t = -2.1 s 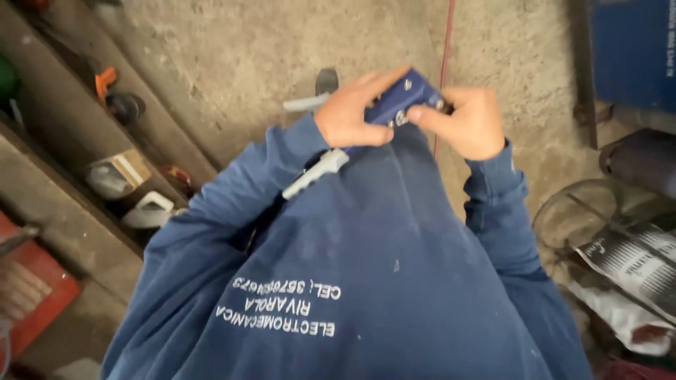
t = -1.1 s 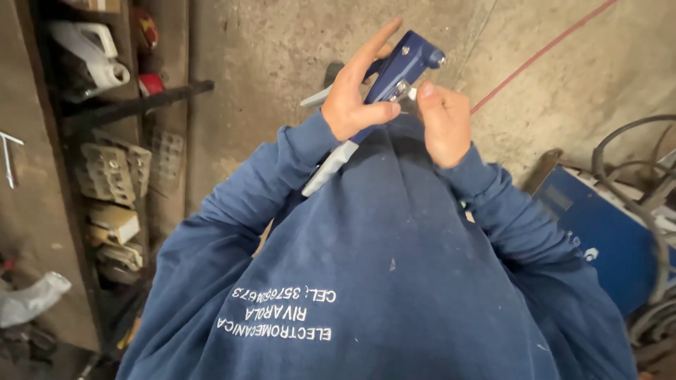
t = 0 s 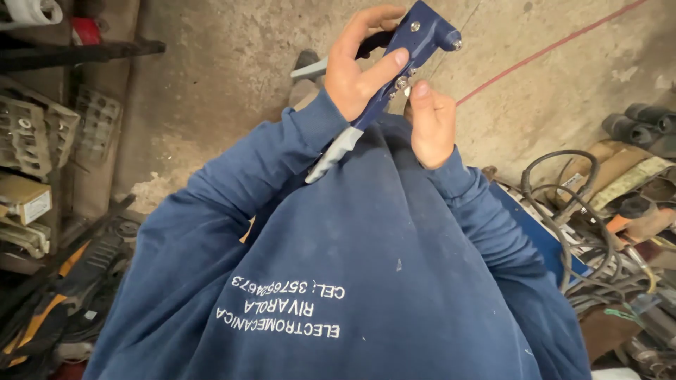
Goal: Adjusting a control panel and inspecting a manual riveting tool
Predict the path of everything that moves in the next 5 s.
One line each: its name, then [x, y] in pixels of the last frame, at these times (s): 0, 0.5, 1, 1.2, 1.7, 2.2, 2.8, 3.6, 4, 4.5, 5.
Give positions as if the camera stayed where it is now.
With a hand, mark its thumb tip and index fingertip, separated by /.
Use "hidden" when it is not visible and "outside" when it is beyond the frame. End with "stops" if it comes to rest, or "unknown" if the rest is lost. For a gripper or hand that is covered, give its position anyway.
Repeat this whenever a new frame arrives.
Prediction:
blue hand riveter with grey grips: [380, 93] [365, 97] [356, 100] [349, 95] [345, 97] [336, 91] [359, 62] [327, 45] [338, 55] [314, 55] [322, 62]
small flat metal wrench: [408, 92] [405, 114] [376, 105] [371, 96] [369, 104] [398, 104] hidden hidden [395, 103] [423, 111] [394, 100]
left hand: [399, 60]/[396, 14] [372, 68]/[363, 33] [365, 69]/[357, 41] [358, 61]/[349, 36] [358, 63]/[343, 24] [355, 48]/[361, 36] [344, 55]/[359, 12] outside outside [256, 13]/outside [262, 11]/outside
right hand: [422, 86]/[413, 119] [411, 109]/[414, 132] [381, 102]/[408, 117] [376, 94]/[393, 115] [380, 96]/[382, 121] [397, 114]/[385, 120] [405, 101]/[396, 93] [427, 117]/[411, 122] [391, 110]/[395, 101] [418, 114]/[416, 118] [401, 111]/[410, 103]

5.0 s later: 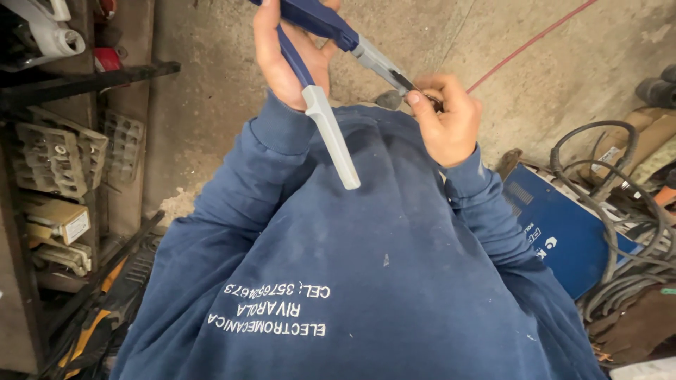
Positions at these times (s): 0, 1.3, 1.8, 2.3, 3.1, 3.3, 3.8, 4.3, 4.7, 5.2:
blue hand riveter with grey grips: [330, 53] [350, 58] [342, 62] [337, 61] [340, 81] [342, 81] [349, 70] [318, 48] [324, 49] [328, 67]
small flat metal wrench: [406, 83] [412, 66] [401, 80] [405, 106] [397, 104] [395, 104] [390, 103] [371, 109] [353, 114] [358, 123]
left hand: [268, 9]/outside [289, 19]/outside [284, 8]/outside [289, 9]/outside [293, 27]/[332, 6] [298, 26]/[336, 10] [312, 25]/[339, 22] outside/[297, 4] [250, 4]/[301, 19] [256, 12]/[311, 24]
right hand: [414, 94]/[423, 85] [419, 60]/[429, 44] [404, 83]/[417, 52] [422, 122]/[414, 101] [396, 143]/[392, 112] [400, 147]/[395, 103] [394, 117]/[399, 93] [379, 127]/[371, 91] [371, 146]/[358, 112] [371, 154]/[369, 136]

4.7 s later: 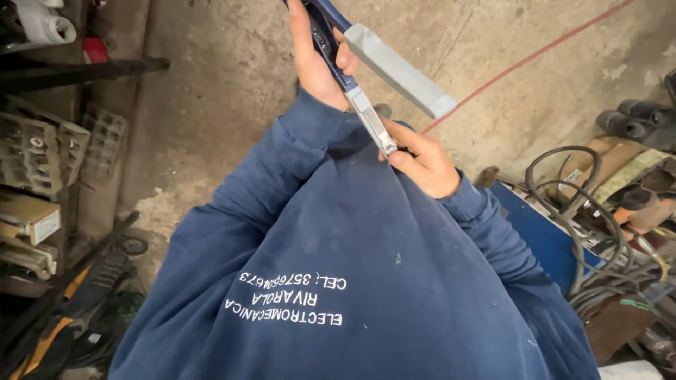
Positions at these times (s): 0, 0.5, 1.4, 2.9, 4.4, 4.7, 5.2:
blue hand riveter with grey grips: [354, 63] [355, 80] [384, 78] [394, 75] [396, 46] [379, 47] [431, 44]
left hand: [288, 15]/[333, 33] [297, 24]/[347, 39] [354, 26]/[373, 38] [372, 19]/[390, 47] [369, 17]/[374, 30] [383, 29]/[377, 30] [385, 85]/[375, 51]
right hand: [391, 158]/[377, 125] [386, 165]/[384, 148] [368, 162]/[363, 166] [377, 138]/[376, 147] [422, 101]/[391, 53] [384, 88]/[374, 48] [440, 50]/[406, 45]

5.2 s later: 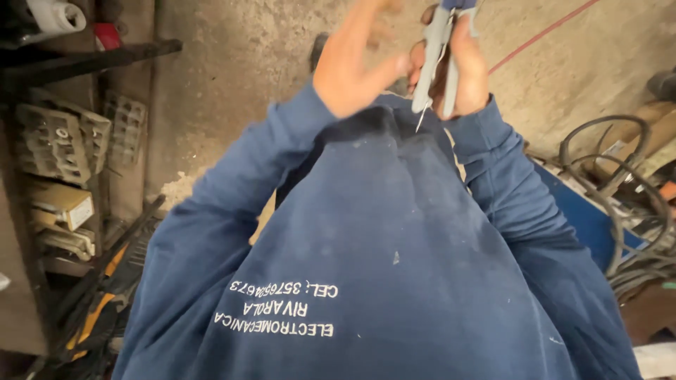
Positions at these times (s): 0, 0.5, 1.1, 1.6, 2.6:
blue hand riveter with grey grips: [454, 16] [452, 27] [446, 24] outside outside
left hand: [401, 68]/[389, 29] [440, 119]/[438, 100] [421, 86]/[410, 26] [380, 22]/outside outside
right hand: [466, 23]/[426, 18] [471, 18]/[430, 13] [468, 34]/[426, 9] outside outside

